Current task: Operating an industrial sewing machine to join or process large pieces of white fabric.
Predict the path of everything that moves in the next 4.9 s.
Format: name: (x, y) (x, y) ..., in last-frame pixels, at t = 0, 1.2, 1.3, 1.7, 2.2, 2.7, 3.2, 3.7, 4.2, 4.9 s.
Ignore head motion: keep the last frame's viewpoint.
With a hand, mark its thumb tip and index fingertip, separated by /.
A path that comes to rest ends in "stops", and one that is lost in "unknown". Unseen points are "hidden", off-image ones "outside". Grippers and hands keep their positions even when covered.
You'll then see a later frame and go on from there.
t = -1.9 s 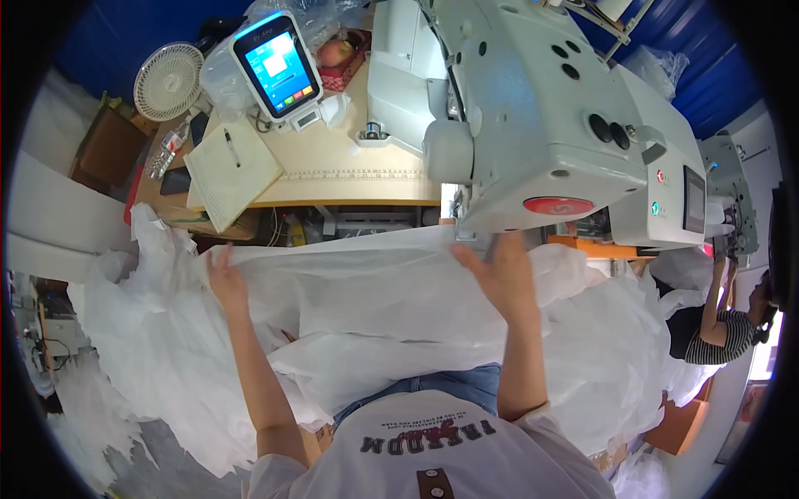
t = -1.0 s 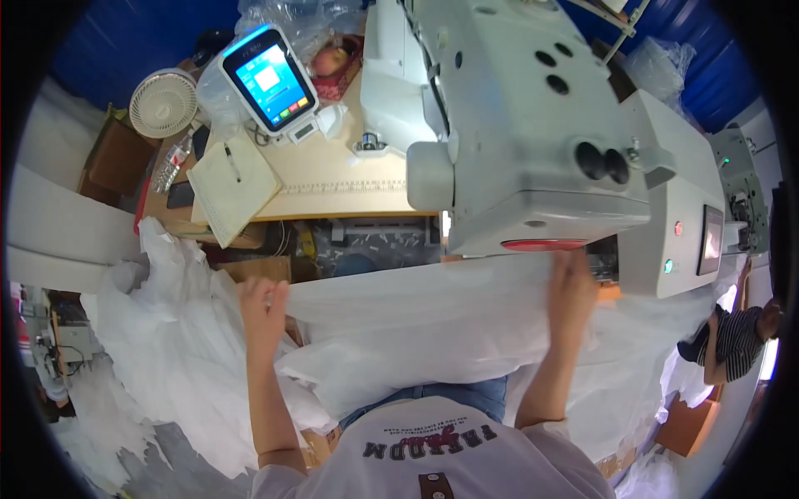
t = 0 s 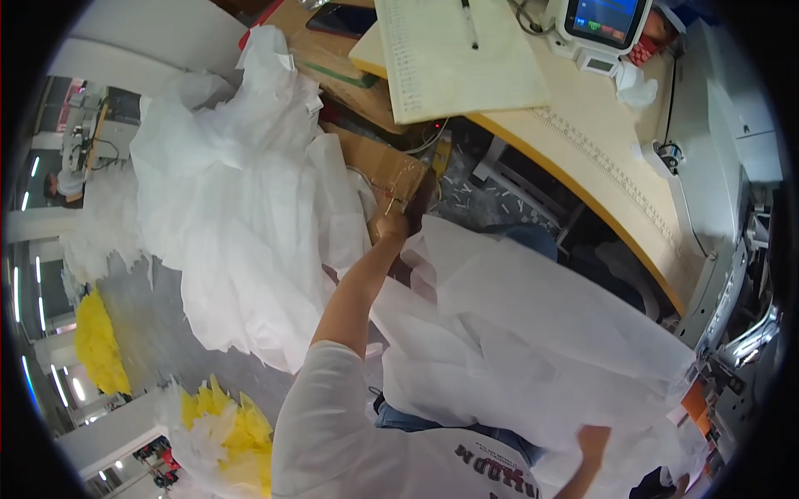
white fabric piece: (531, 343) (623, 491) stops
white fabric piece: (256, 249) (218, 302) (214, 311) (268, 282) (295, 440) outside hidden hidden hidden (652, 484)
left hand: (402, 222)/(398, 223) (381, 299)/(383, 282) (414, 371)/(423, 340) (322, 175)/(299, 141) (360, 367)/(354, 342) (513, 352)/(527, 339) (548, 377)/(577, 370) (570, 386)/(585, 374) (532, 314)/(532, 311) (505, 211)/(502, 201)
right hand: (587, 424)/(589, 427) (362, 194)/(388, 138) (336, 177)/(377, 136) (389, 244)/(409, 217) (503, 341)/(494, 324) (582, 427)/(587, 422) (605, 411)/(620, 401) (676, 431)/(682, 428) (665, 467)/(658, 463) (685, 373)/(674, 382)

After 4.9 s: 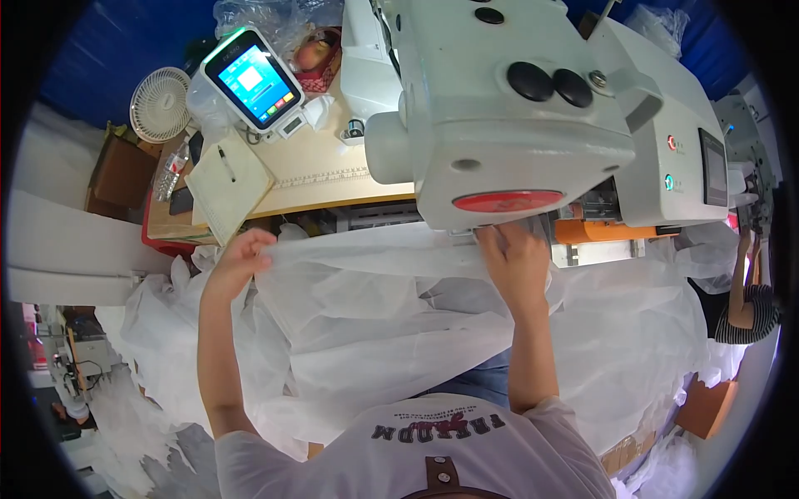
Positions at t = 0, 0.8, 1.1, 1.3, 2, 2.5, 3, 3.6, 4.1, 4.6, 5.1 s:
white fabric piece: (387, 318) (281, 364) (323, 344) (354, 362) (385, 310) (360, 371) (357, 362) (372, 352) (399, 332) (334, 340) (295, 351)
left hand: (274, 253)/(273, 250) (230, 358)/(227, 362) (231, 313)/(233, 318) (228, 297)/(229, 305) (261, 277)/(254, 280) (262, 358)/(261, 361) (242, 305)/(238, 303) (245, 287)/(239, 288) (273, 269)/(271, 273) (251, 313)/(250, 311) (206, 285)/(206, 284)
right hand: (489, 226)/(497, 240) (497, 249)/(520, 218) (517, 252)/(539, 231) (546, 285)/(552, 281) (588, 198)/(592, 205) (535, 219)/(548, 202) (509, 252)/(523, 220) (545, 222)/(552, 221) (589, 202)/(597, 208) (551, 225)/(565, 204) (490, 235)/(505, 223)

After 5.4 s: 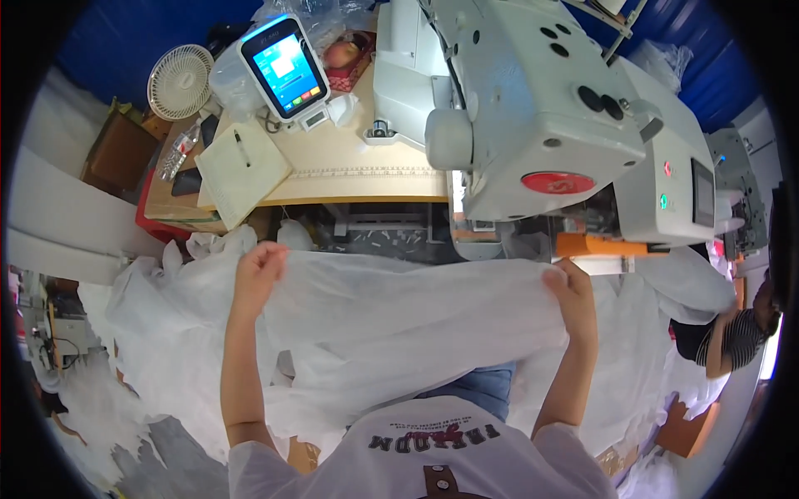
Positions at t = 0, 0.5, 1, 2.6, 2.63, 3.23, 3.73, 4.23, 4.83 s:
white fabric piece: (412, 322) (428, 309) (445, 311) (621, 366) stops
white fabric piece: hidden hidden hidden (219, 391) (208, 400) (303, 356) (400, 347) (396, 332) (381, 304)
left hand: (273, 252)/(277, 252) (287, 257)/(275, 276) (325, 283)/(326, 288) (205, 432)/(201, 405) (198, 446)/(192, 420) (214, 321)/(215, 311) (439, 302)/(447, 292) (249, 293)/(252, 289) (256, 286)/(255, 287)
right hand: (556, 266)/(560, 269) (561, 235)/(568, 244) (594, 218)/(600, 222) (226, 345)/(198, 304) (208, 350)/(176, 314) (595, 320)/(600, 292) (605, 317)/(618, 303) (507, 282)/(505, 282) (516, 231)/(517, 239)

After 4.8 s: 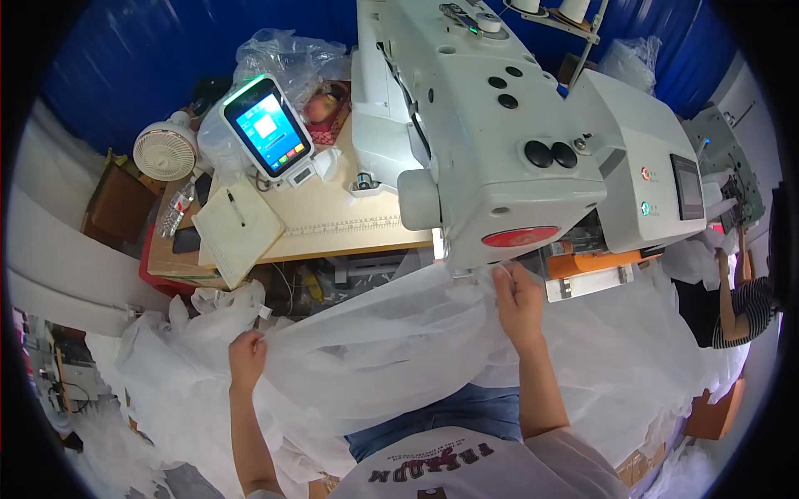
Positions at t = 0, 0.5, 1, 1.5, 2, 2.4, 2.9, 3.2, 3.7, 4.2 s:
white fabric piece: (381, 349) (364, 369) (404, 372) (428, 354) (412, 360) (362, 378) (401, 366) (404, 355) (433, 348) (414, 355)
left hand: (260, 340)/(260, 341) (245, 383)/(240, 384) (249, 338)/(250, 337) (283, 337)/(276, 347) (310, 378)/(305, 378) (241, 404)/(241, 405) (275, 338)/(276, 337) (259, 320)/(258, 324) (281, 303)/(275, 316) (298, 361)/(298, 365)
right hand: (502, 265)/(505, 272) (500, 279)/(509, 252) (553, 309)/(560, 303) (578, 267)/(580, 269) (590, 245)/(603, 232) (530, 263)/(547, 243) (515, 295)/(528, 272) (554, 281)/(556, 284) (589, 257)/(595, 261) (590, 239)/(595, 235)

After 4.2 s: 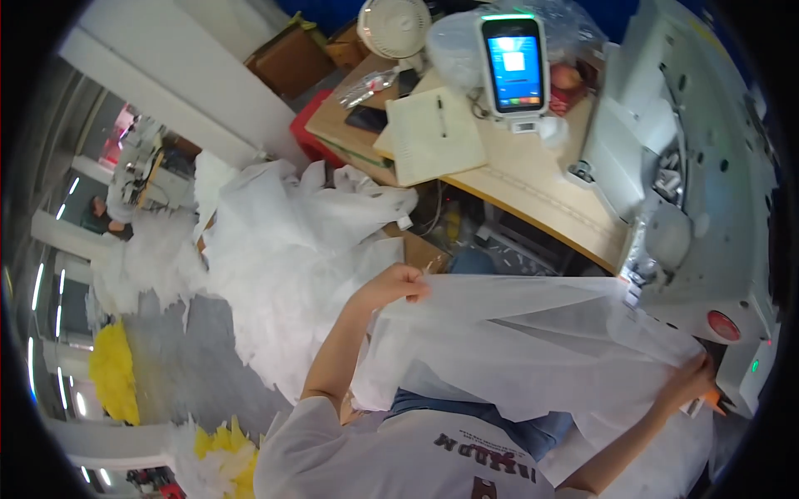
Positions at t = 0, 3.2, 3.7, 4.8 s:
white fabric piece: (524, 349) (612, 477) hidden hidden
white fabric piece: (293, 287) (467, 358) (492, 372) (499, 348)
left hand: (414, 286)/(410, 291) (516, 424)/(522, 416) (528, 321)/(531, 310) (430, 268)/(429, 262)
right hand: (698, 352)/(702, 352) (633, 436)/(656, 417) (566, 343)/(572, 338) (642, 322)/(639, 328)

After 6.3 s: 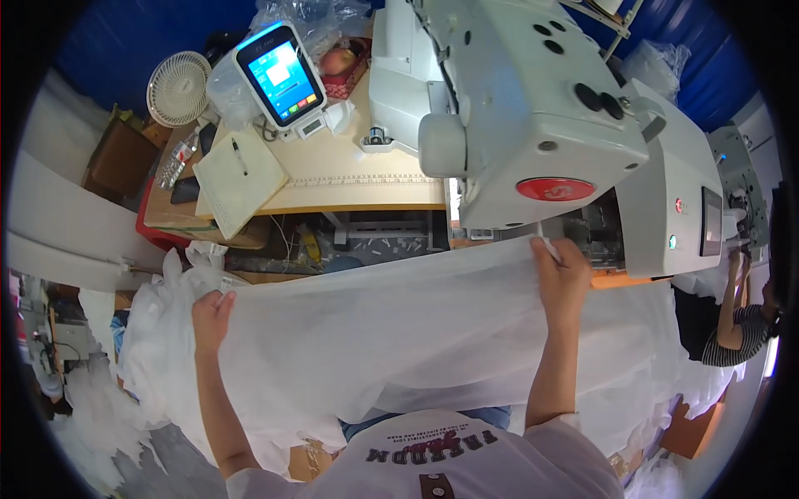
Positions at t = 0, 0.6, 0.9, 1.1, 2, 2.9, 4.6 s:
white fabric piece: (393, 337) (406, 328) (388, 325) (374, 334) (392, 341) (412, 323) (422, 308)
left hand: (229, 300)/(228, 305) (260, 329)/(259, 325) (233, 358)/(230, 352) (205, 373)/(200, 372) (238, 293)/(234, 286) (259, 313)/(255, 314) (312, 259)/(311, 258)
right hand: (549, 244)/(556, 252) (594, 226)/(604, 218) (546, 235)/(560, 220) (521, 253)/(541, 238) (578, 265)/(582, 274) (589, 232)/(602, 224) (595, 228)/(603, 231)

